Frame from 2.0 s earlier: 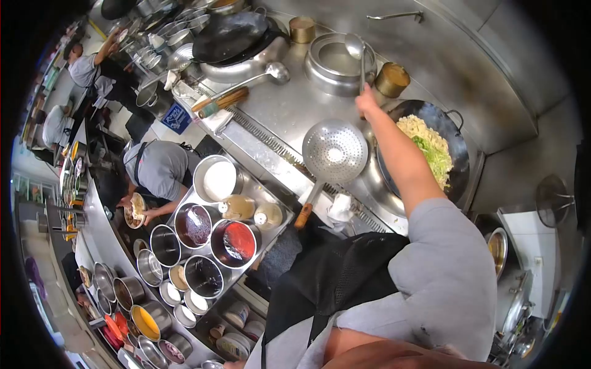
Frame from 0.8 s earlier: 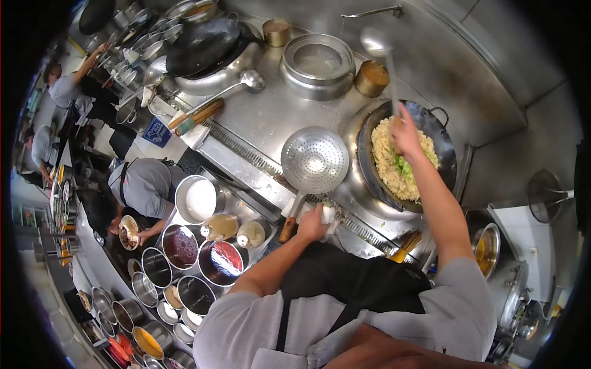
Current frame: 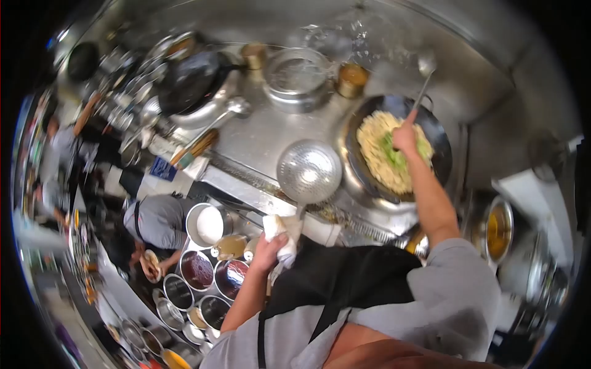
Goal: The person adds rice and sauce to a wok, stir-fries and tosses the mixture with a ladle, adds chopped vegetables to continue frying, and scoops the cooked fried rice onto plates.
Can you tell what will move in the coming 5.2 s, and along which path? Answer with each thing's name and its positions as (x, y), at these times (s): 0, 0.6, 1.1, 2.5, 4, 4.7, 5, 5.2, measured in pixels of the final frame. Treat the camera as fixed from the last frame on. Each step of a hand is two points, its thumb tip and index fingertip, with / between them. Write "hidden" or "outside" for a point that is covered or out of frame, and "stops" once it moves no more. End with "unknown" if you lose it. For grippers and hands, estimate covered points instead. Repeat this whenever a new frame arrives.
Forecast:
long steel ladle with wooden handle: (422, 90) (444, 160) (429, 190) (443, 155) (462, 145) (465, 149) (433, 167) (464, 152)
black two-handled wok: (399, 149) (409, 155) (409, 162) (398, 165) (406, 146) (400, 170) (398, 163) (387, 187)
white folded cloth: (279, 238) (388, 203) (390, 208) (371, 223) (385, 194) (379, 213) (379, 209) (348, 250)
fried rice with vegetables: (392, 152) (392, 152) (415, 172) (405, 164) (411, 149) (403, 177) (397, 178) (402, 171)
left hand: (285, 235)/(284, 229) (383, 185)/(388, 193) (388, 200)/(390, 202) (375, 222)/(375, 218) (385, 190)/(383, 187) (384, 211)/(385, 203) (382, 208)/(382, 204) (358, 242)/(359, 231)
right hand: (402, 127)/(413, 111) (440, 201)/(448, 178) (462, 237)/(450, 217) (474, 101)/(473, 115) (448, 109)/(455, 118) (507, 97)/(503, 107) (477, 119)/(477, 128) (518, 99)/(516, 111)

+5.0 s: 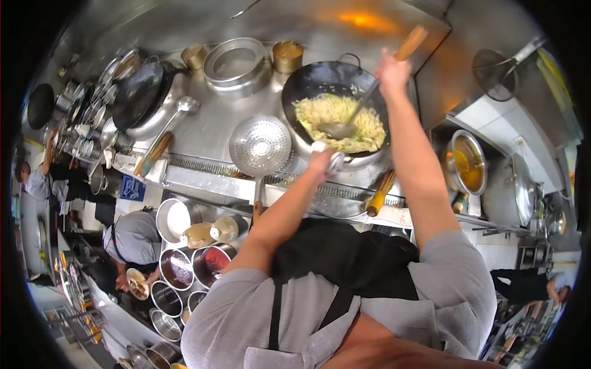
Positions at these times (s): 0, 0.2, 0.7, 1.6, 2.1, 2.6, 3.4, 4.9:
long steel ladle with wooden handle: (367, 97) (391, 72) (389, 78) (386, 146) (381, 104) (378, 135) (372, 161) (394, 117)
black two-handled wok: (337, 109) (331, 132) (330, 140) (345, 110) (343, 105) (347, 106) (341, 113) (343, 100)
white folded cloth: (330, 157) (310, 205) (311, 201) (304, 185) (323, 160) (338, 150) (330, 158) (301, 207)
fried rice with vegetables: (340, 123) (340, 111) (342, 111) (337, 109) (339, 108) (353, 112) (345, 92) (366, 108)
left hand: (333, 156)/(334, 154) (319, 194)/(318, 185) (318, 191)/(318, 187) (302, 175)/(306, 178) (317, 146)/(327, 154) (336, 138)/(340, 142) (325, 151)/(331, 153) (305, 214)/(291, 199)
right hand: (396, 43)/(399, 50) (429, 10)/(430, 22) (428, 6)/(433, 20) (402, 190)/(393, 179) (395, 147)/(393, 125) (421, 174)/(403, 152) (398, 219)/(394, 192) (416, 173)/(407, 157)

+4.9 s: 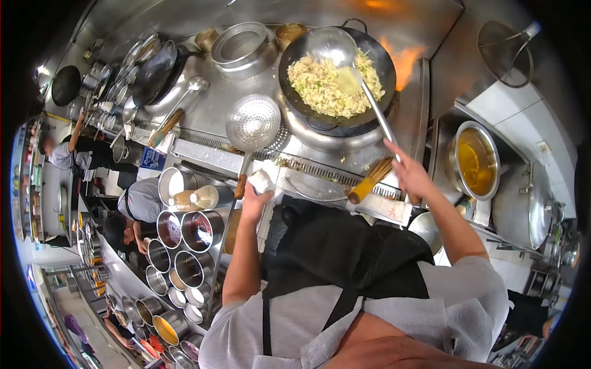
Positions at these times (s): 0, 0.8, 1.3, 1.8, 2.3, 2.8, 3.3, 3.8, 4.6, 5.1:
long steel ladle with wooden handle: (368, 94) (374, 111) (363, 97) (345, 70) (353, 97) (351, 116) (367, 139) (354, 116) (324, 146) (363, 120)
black two-handled wok: (336, 81) (336, 81) (336, 81) (336, 81) (336, 81) (335, 75) (324, 108) (321, 101) (323, 110) (339, 83)
white folded cloth: (260, 182) (208, 168) (208, 168) (267, 165) (250, 160) (314, 127) (307, 158) (292, 151) (283, 155) (312, 129)
fried rice with vegetables: (334, 85) (319, 80) (322, 80) (320, 79) (323, 80) (324, 77) (316, 107) (318, 80) (312, 113) (346, 86)
left hand: (272, 190)/(261, 174) (236, 286)/(243, 285) (124, 287)/(147, 286) (273, 173)/(259, 158) (255, 160)/(254, 151) (311, 115)/(314, 122) (311, 139)/(318, 139) (297, 145)/(302, 143) (293, 143)/(296, 145) (313, 117)/(316, 122)
right hand: (392, 160)/(383, 140) (381, 176)/(379, 155) (372, 145)/(372, 127) (365, 122)/(361, 105) (371, 156)/(373, 128) (378, 165)/(372, 135) (408, 211)/(402, 169) (395, 188)/(379, 150) (338, 160)/(334, 162) (360, 143)/(361, 141)

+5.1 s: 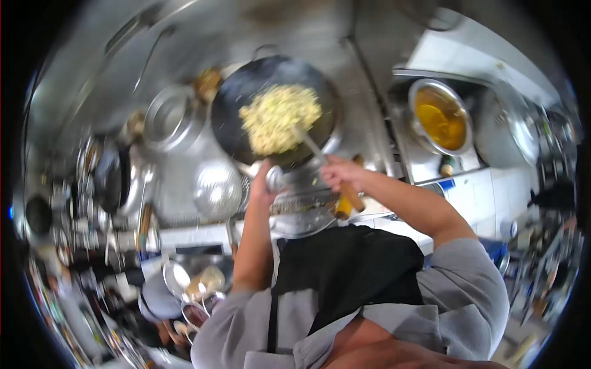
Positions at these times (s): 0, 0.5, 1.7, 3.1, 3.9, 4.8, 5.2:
long steel ladle with wooden handle: (312, 146) (317, 168) outside (385, 359) outside (379, 353) outside
black two-handled wok: (273, 113) (283, 125) outside (433, 349) (452, 351) (411, 346) outside
white folded cloth: (270, 177) (258, 182) (374, 354) (411, 326) (438, 340) (389, 325) (365, 364)
fried rice with vegetables: (280, 118) (292, 141) outside (424, 345) (444, 340) (407, 341) outside
left hand: (264, 163)/(271, 164) (260, 170)/(265, 174) (375, 353)/(376, 351) (417, 326)/(416, 327) (440, 332)/(439, 335) (389, 324)/(387, 324) (365, 361)/(363, 360)
right hand: (321, 170)/(321, 166) (312, 183)/(315, 185) outside (334, 367)/outside outside (361, 365)/(368, 359) outside

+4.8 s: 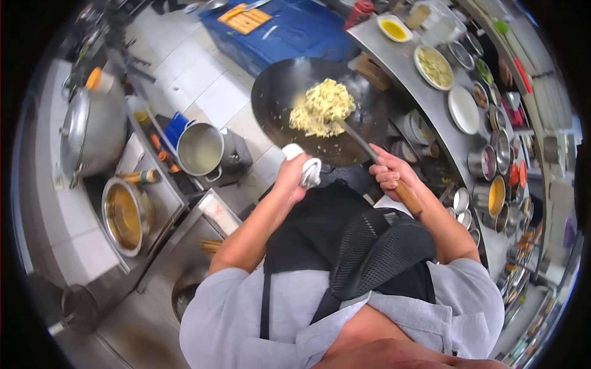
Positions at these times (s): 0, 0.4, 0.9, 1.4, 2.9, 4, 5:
long steel ladle with wooden handle: (356, 138) (447, 147) (480, 145) (497, 123) (402, 139) (489, 115) (409, 125)
black two-handled wok: (319, 113) (410, 102) (424, 86) (345, 79) (349, 110) (314, 67) (292, 117)
white folded cloth: (305, 167) (372, 153) (387, 134) (315, 143) (325, 164) (299, 115) (275, 161)
fried rice with vegetables: (321, 109) (408, 103) (407, 83) (335, 77) (342, 114) (299, 64) (383, 89)
left hand: (309, 155)/(311, 157) (376, 145)/(377, 147) (395, 127)/(393, 126) (319, 130)/(321, 130) (331, 153)/(331, 155) (299, 112)/(303, 115) (277, 148)/(279, 150)
right hand: (382, 157)/(371, 145) (456, 181)/(451, 164) (470, 170)/(480, 158) (475, 174)/(489, 154) (417, 171)/(412, 155) (473, 161)/(491, 145) (425, 163)/(423, 144)

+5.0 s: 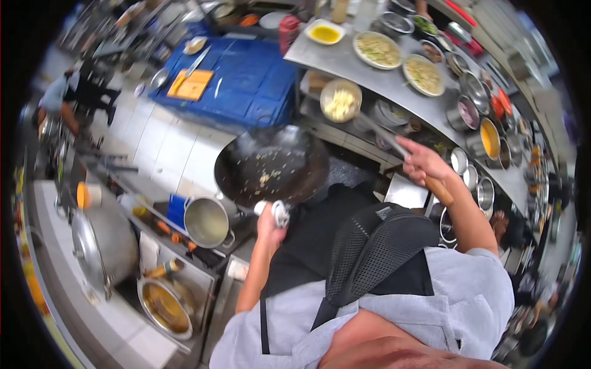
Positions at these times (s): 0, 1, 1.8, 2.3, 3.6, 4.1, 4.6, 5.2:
long steel ladle with wooden handle: (377, 130) (397, 55) (457, 66) (417, 55) outside outside outside outside
black two-handled wok: (272, 168) (336, 45) (380, 38) (319, 75) (288, 365) stops
white folded cloth: (275, 213) (371, 105) (393, 79) (356, 130) (321, 347) (352, 332) (356, 319) hidden
fried rice with vegetables: (340, 103) (394, 48) (394, 48) (394, 48) hidden hidden hidden hidden
left hand: (272, 201)/(274, 203) (373, 96)/(372, 97) (394, 70)/(395, 73) (347, 113)/(358, 116) (316, 354)/(312, 348) (349, 339)/(356, 335) (359, 314)/(359, 324) (343, 354)/(338, 362)
right hand: (406, 160)/(398, 140) (423, 106)/(421, 81) (491, 101)/(480, 85) (453, 97)/(445, 79) outside outside outside outside

